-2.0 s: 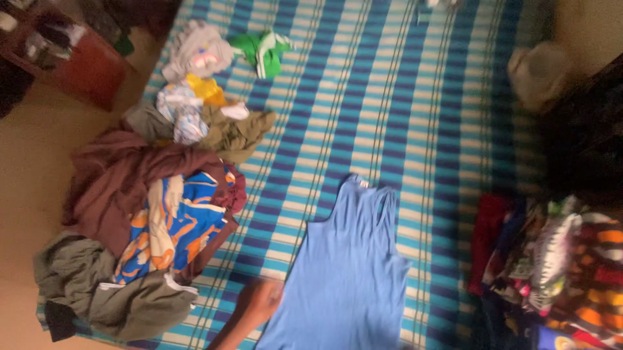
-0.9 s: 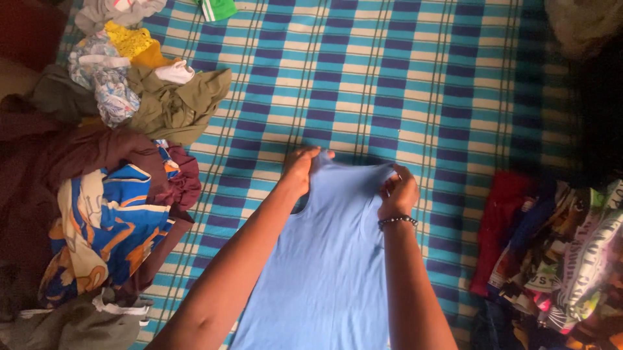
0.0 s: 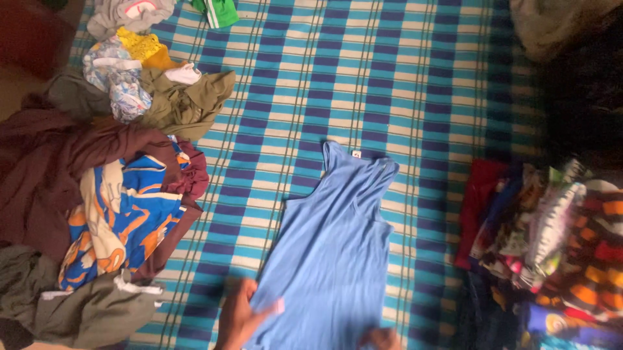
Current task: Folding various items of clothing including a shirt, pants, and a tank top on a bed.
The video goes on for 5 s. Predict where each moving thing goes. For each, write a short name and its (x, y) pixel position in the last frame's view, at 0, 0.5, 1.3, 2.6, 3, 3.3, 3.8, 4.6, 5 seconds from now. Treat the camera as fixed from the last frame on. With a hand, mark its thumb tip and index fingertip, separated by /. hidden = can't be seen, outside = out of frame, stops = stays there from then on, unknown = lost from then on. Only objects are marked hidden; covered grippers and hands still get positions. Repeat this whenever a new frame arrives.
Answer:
light blue tank top: (331, 253) (335, 255) (333, 259) (413, 39) (358, 178) (326, 235) (315, 263) (313, 261) (332, 274)
left hand: (279, 300)/(253, 291) (261, 316)/(257, 313) (240, 261)/(237, 249) outside (189, 171)/(201, 147) (229, 266)/(234, 256) (220, 317)/(213, 311) (256, 346)/(253, 335) outside
right hand: (371, 334)/(371, 332) (369, 346)/(369, 340) (413, 335)/(414, 328) unknown

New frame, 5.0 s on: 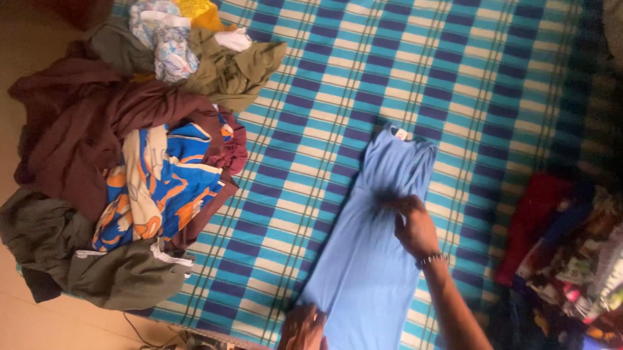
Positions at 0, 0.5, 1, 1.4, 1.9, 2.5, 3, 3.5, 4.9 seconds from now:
light blue tank top: (372, 248) (372, 240) (367, 234) (362, 238) (365, 239) (368, 237) (379, 221) (374, 205) (373, 237)
left hand: (323, 332)/(321, 320) outside/(395, 339) outside/(367, 344) (338, 326)/(328, 326) (317, 307)/(299, 307) (317, 320)/(304, 318) (342, 279)/(321, 255) (375, 155)/(379, 132) (347, 272)/(345, 267)
right hand: (396, 219)/(386, 209) (429, 264)/(434, 268) (416, 212)/(426, 216) (386, 216)/(391, 217) (368, 309)/(381, 313) (349, 337)/(355, 341) (377, 296)/(386, 279) (420, 175)/(440, 176) (385, 280)/(383, 264)

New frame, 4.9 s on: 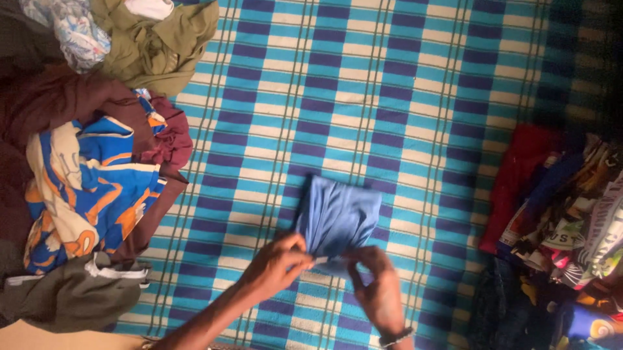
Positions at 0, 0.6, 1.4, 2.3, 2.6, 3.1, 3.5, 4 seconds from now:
light blue tank top: (338, 224) (334, 231) (329, 261) outside outside outside outside outside
left hand: (311, 266)/(309, 261) (310, 232)/(287, 215) (284, 285)/(293, 277) (386, 333)/(381, 309) outside outside outside outside
right hand: (352, 271)/(348, 254) (349, 254)/(363, 258) (346, 301)/(341, 288) outside/(420, 339) outside outside outside outside

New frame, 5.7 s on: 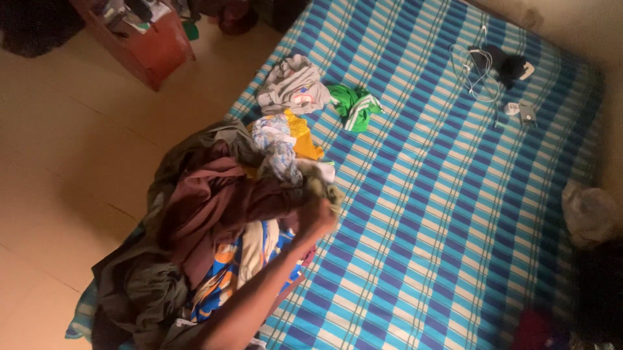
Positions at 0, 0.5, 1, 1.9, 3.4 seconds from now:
olive green t-shirt: (321, 190) outside outside outside outside
left hand: (334, 203)/(329, 204) outside (381, 274)/(396, 293) outside/(429, 298) outside

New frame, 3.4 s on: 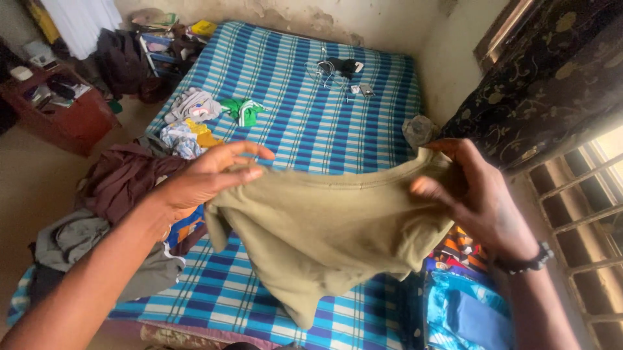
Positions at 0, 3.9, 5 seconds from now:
olive green t-shirt: (326, 228) (297, 279) (313, 231)
left hand: (258, 174)/(267, 161) (245, 213)/(249, 212) (290, 154)/(288, 155)
right hand: (426, 174)/(435, 148) (419, 293)/(413, 288) (363, 166)/(363, 164)

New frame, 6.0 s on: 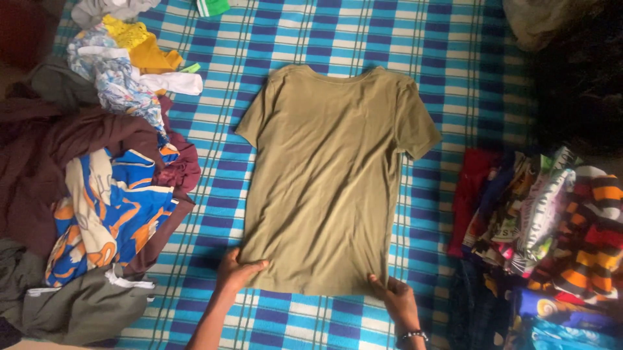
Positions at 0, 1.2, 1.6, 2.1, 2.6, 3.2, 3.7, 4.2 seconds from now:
olive green t-shirt: (326, 180) (319, 184) (319, 179) (308, 182) (309, 172) (312, 174) (296, 165) (293, 174)
left hand: (264, 260)/(243, 249) (416, 305)/(396, 266) (407, 271)/(385, 251) (369, 257)/(359, 261) (331, 182)/(327, 185) (332, 111)/(333, 98) (333, 179)/(329, 165) unknown
right hand: (373, 277)/(385, 290) (418, 135)/(443, 134) (430, 97)/(441, 101) (353, 90)/(364, 85) (376, 236)/(394, 225) (327, 289)/(331, 268) (385, 163)/(388, 144) (367, 88)/(367, 78)

